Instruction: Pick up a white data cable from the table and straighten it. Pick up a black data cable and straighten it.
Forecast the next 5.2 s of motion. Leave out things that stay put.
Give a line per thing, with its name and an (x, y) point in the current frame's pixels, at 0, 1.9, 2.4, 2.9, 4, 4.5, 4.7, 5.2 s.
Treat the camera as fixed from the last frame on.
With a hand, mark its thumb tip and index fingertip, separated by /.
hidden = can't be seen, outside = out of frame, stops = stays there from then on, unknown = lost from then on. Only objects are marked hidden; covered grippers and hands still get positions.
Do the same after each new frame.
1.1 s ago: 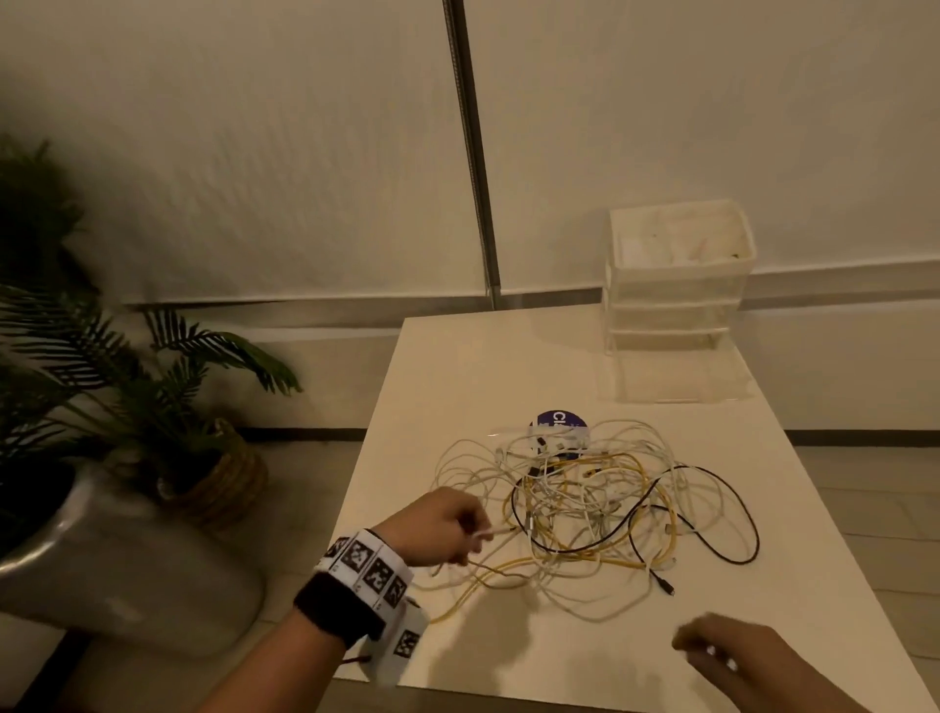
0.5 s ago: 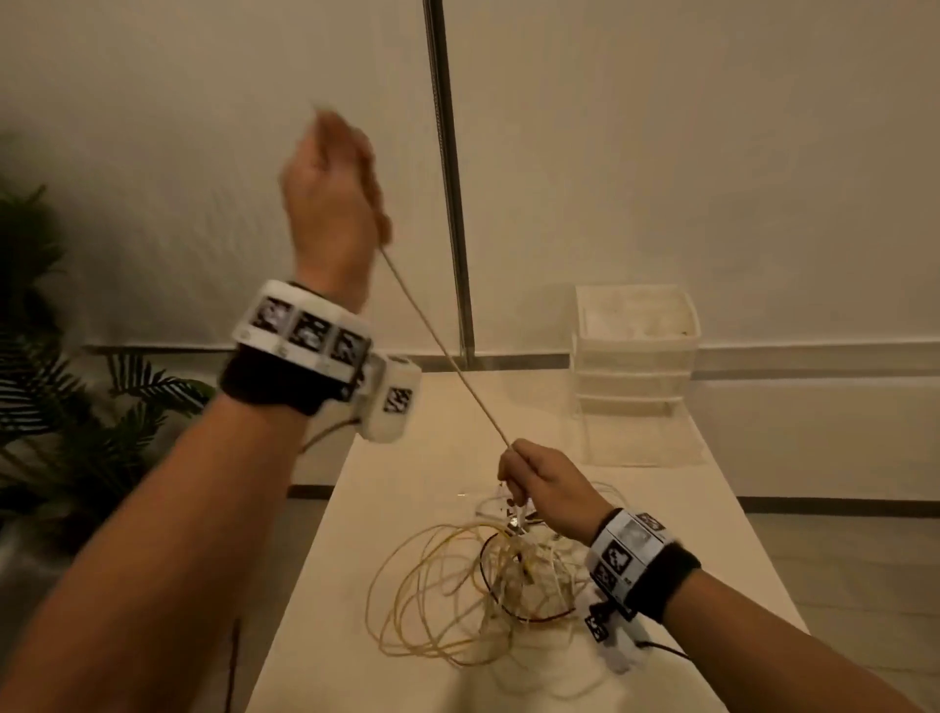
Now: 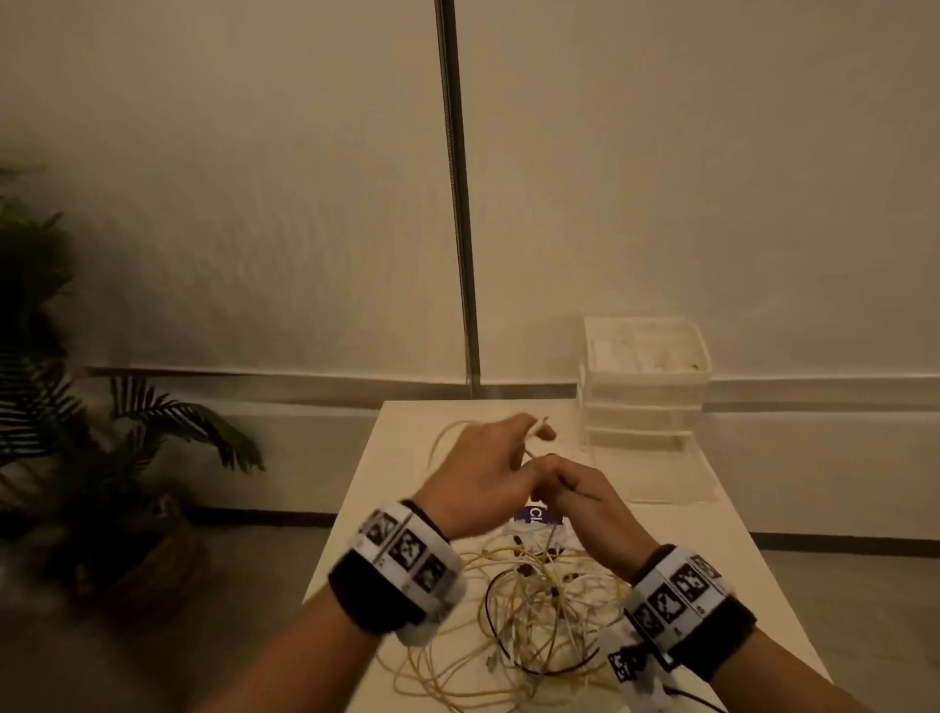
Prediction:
white data cable: (445, 432) (570, 486) hidden hidden (595, 709) (537, 616) (521, 584) (489, 538)
black data cable: (499, 647) (499, 647) (499, 647) (499, 647) (758, 557) (622, 495) (567, 498) (504, 449)
left hand: (557, 458)/(554, 446) (506, 366)/(510, 395) unknown
right hand: (537, 474)/(529, 496) (633, 599)/(624, 626) unknown

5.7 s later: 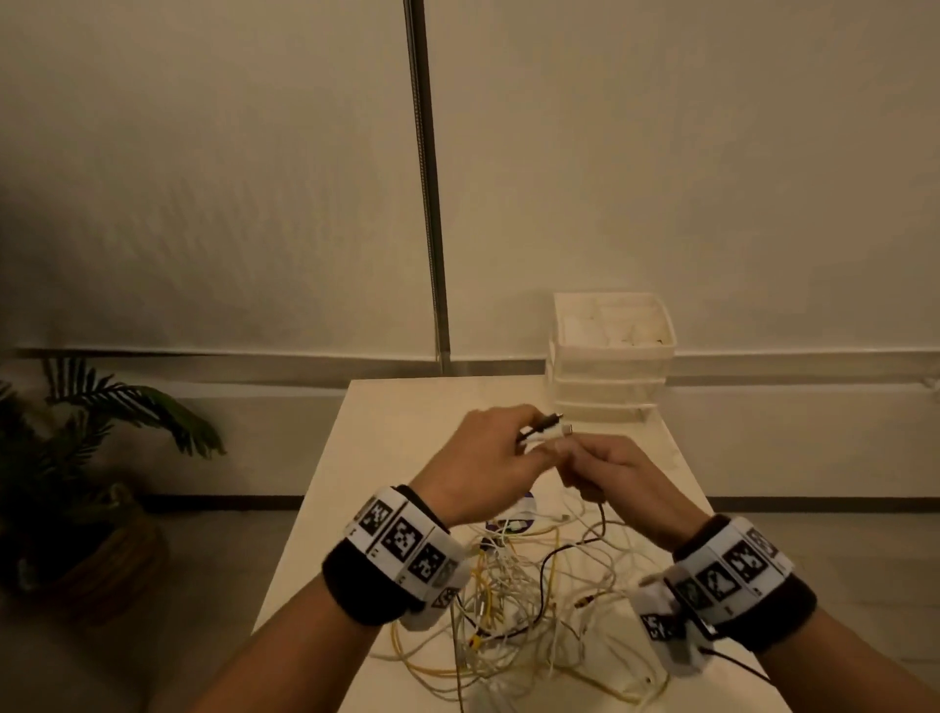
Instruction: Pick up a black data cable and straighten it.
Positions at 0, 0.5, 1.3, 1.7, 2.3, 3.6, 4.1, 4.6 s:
white data cable: (457, 647) (477, 588) (464, 612) (479, 597) (469, 613) hidden hidden hidden
black data cable: (566, 547) (543, 393) (443, 318) (393, 313) (408, 359) hidden hidden hidden
left hand: (571, 442)/(555, 446) (485, 297)/(500, 322) (545, 372)/(552, 336) (516, 318)/(516, 324) (548, 414)/(563, 389) unknown
right hand: (559, 442)/(565, 483) (572, 443)/(566, 474) (559, 415)/(552, 445) (555, 431)/(544, 446) (546, 423)/(538, 452) unknown

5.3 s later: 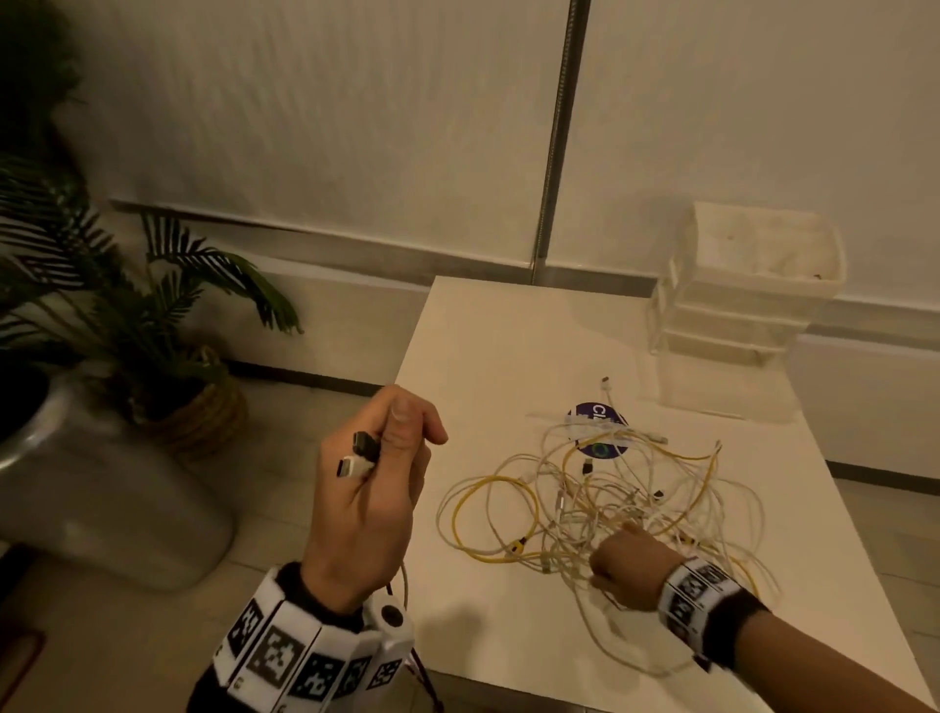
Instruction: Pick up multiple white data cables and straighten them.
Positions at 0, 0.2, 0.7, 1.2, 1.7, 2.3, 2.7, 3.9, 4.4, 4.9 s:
white data cable: (404, 588) (446, 552) (456, 557) (474, 525) (648, 450) (713, 481) (730, 504) (791, 562) (718, 560) (695, 562)
black data cable: (423, 676) (474, 634) (473, 600) (528, 562) (674, 471) (749, 482) (789, 488) (828, 544) (794, 541) (800, 534)
white data cable with USB plug: hidden hidden hidden (593, 462) (711, 395) (733, 275) (713, 354) (803, 329) (794, 383) (791, 445)
left hand: (405, 405)/(435, 446) (455, 375)/(481, 419) (460, 384)/(478, 426) (540, 379)/(522, 427) (743, 305)/(735, 320) (774, 282)/(799, 312) (736, 119)/(742, 207) (908, 174)/(863, 219) (866, 324)/(858, 324) (784, 317)/(790, 328)
right hand: (595, 574)/(612, 581) (613, 566)/(613, 579) (555, 508)/(567, 518) (589, 476)/(593, 480) (727, 331)/(710, 327) (763, 324)/(775, 323) (690, 406)/(689, 422) (750, 389)/(741, 423) (758, 404)/(740, 424) (796, 357)/(766, 375)

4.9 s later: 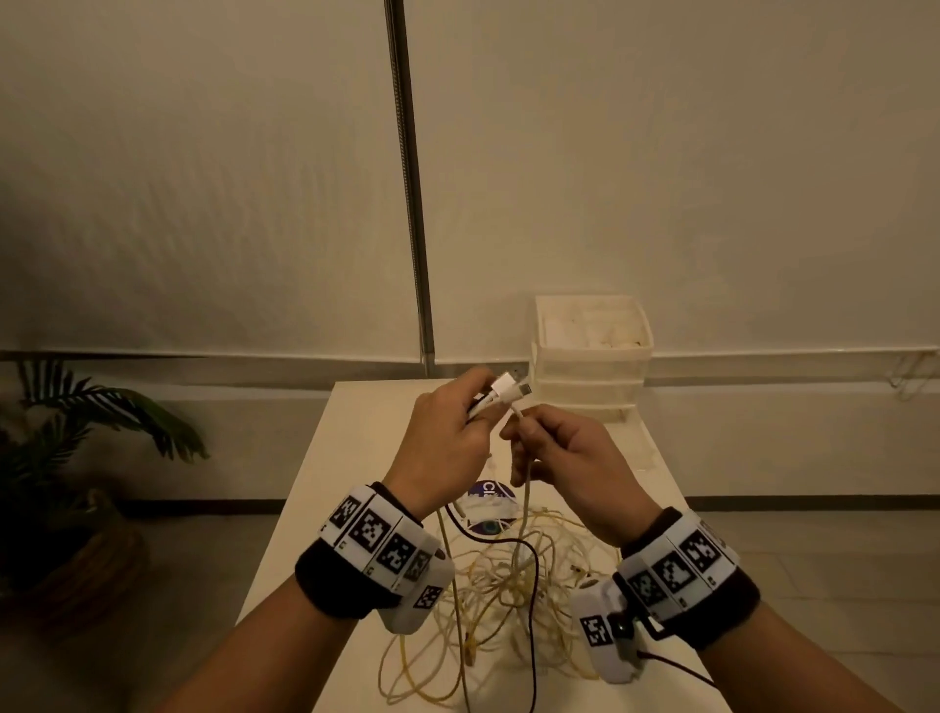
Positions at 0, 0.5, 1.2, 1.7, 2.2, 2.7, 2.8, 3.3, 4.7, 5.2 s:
white data cable: (457, 610) (417, 599) (425, 605) (408, 606) hidden hidden hidden hidden (386, 381) (375, 400)
black data cable: (535, 566) (473, 568) (484, 561) (454, 568) hidden hidden hidden hidden (409, 481) (383, 544)
white data cable with USB plug: (526, 492) (496, 386) (500, 425) (485, 415) hidden hidden hidden hidden (434, 482) (399, 545)
white USB data cable: hidden hidden hidden hidden hidden hidden hidden hidden (543, 466) (521, 352)
left hand: (503, 395)/(506, 403) (447, 331)/(441, 282) (465, 391)/(472, 390) (416, 360)/(418, 368) unknown
right hand: (523, 423)/(503, 440) (523, 459)/(507, 473) (511, 444)/(487, 446) (528, 466)/(511, 476) unknown

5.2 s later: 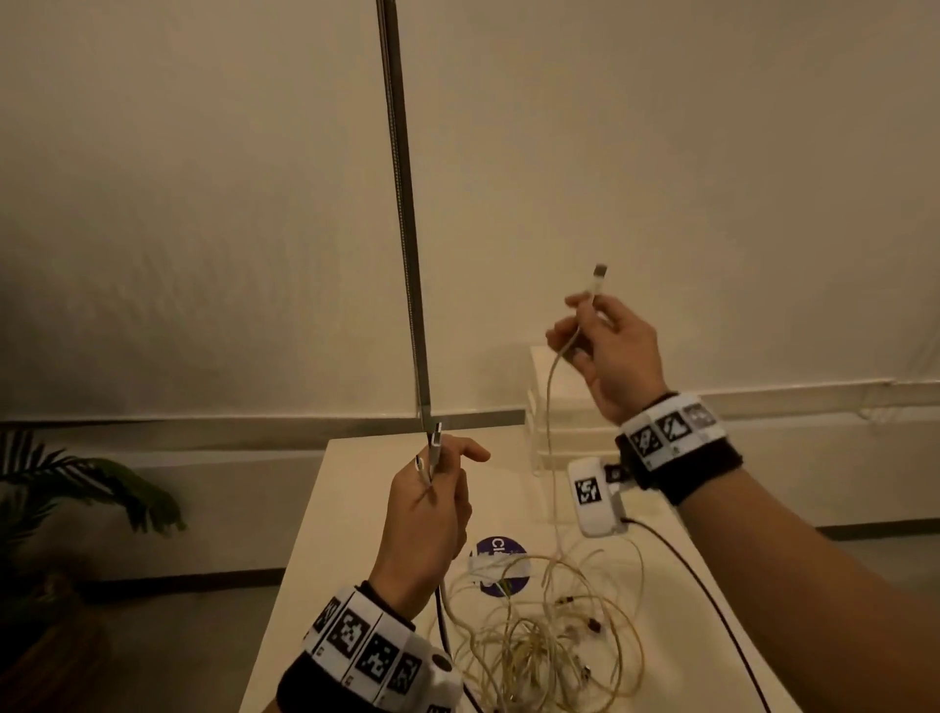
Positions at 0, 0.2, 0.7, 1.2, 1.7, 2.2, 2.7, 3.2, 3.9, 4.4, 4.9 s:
white data cable: (421, 470) (412, 461) (439, 486) (498, 476) (462, 703) outside (464, 692) (474, 706) (481, 697) (469, 696) hidden
black data cable: (442, 625) (439, 629) (499, 628) (533, 689) outside outside (502, 672) (500, 697) (512, 680) (501, 681) hidden
white data cable with USB plug: (458, 625) (455, 621) (512, 625) (536, 632) (458, 617) (569, 525) (473, 683) (551, 491) (545, 459) (517, 456) hidden
white USB data cable: (551, 412) (570, 387) (516, 466) (512, 475) (467, 540) (584, 577) (533, 465) (580, 546) (553, 498) (562, 477) hidden
tangle of yellow and white cables: (540, 644) (540, 644) (540, 644) (540, 644) (540, 644) (540, 644) (540, 644) (540, 644) (527, 675) (538, 693) (538, 693)
left hand: (448, 438)/(483, 459) (437, 429)/(476, 450) (501, 443)/(529, 439) (527, 453)/(569, 450) (304, 353)/(346, 429) (540, 516)/(578, 493) (440, 403)/(466, 405) (513, 474)/(545, 448) (500, 454)/(512, 438) (477, 454)/(491, 440) unknown
right hand: (581, 308)/(565, 307) (575, 240)/(557, 240) (512, 489)/(500, 504) (530, 512)/(511, 510) (547, 597)/(570, 630) (580, 504)/(582, 535) (569, 518)/(557, 535) (557, 503)/(542, 515) (566, 554)/(561, 562) (563, 522)/(560, 531) unknown

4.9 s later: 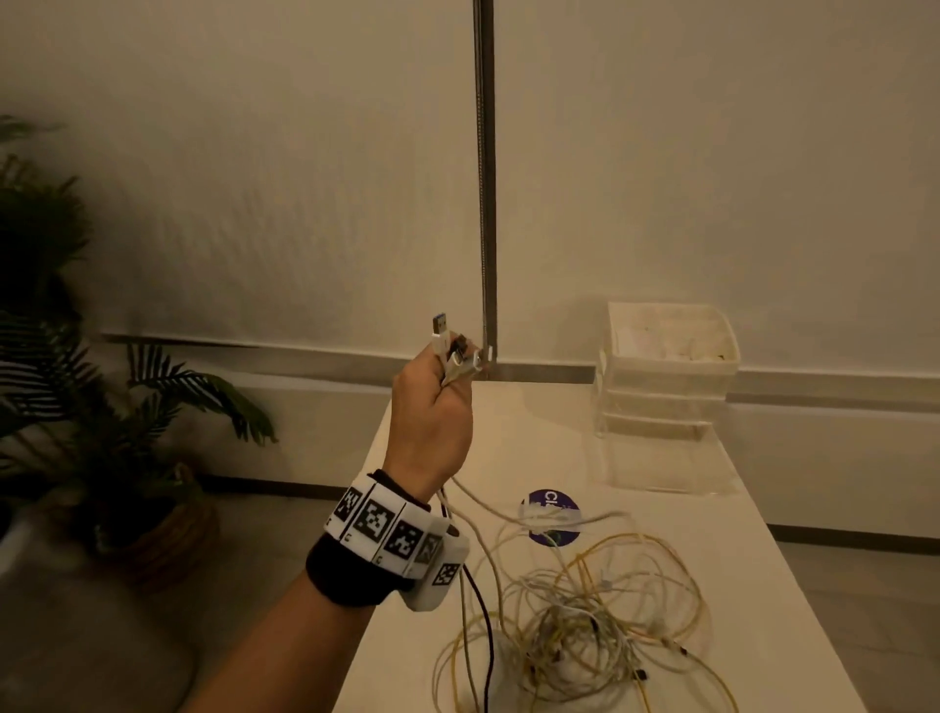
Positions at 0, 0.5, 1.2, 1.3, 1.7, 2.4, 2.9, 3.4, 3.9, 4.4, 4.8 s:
white data cable: hidden hidden hidden (511, 605) (544, 542) (536, 510) (518, 558) (524, 592) (499, 688) (485, 645) (457, 603)
black data cable: hidden hidden hidden (515, 653) (536, 537) (531, 510) (511, 555) (518, 591) (449, 693) (423, 670) (406, 613)
white data cable with USB plug: hidden hidden hidden (538, 579) (563, 529) (555, 513) (550, 535) (545, 561) (537, 593) (520, 593) (500, 574)
white USB data cable: hidden hidden hidden (559, 621) (570, 525) (563, 503) (552, 555) (557, 592) (546, 541) (515, 532) (486, 475)
thin white data cable: hidden hidden hidden hidden hidden (646, 468) (603, 499) (550, 416) (556, 489) (552, 500) (579, 468)

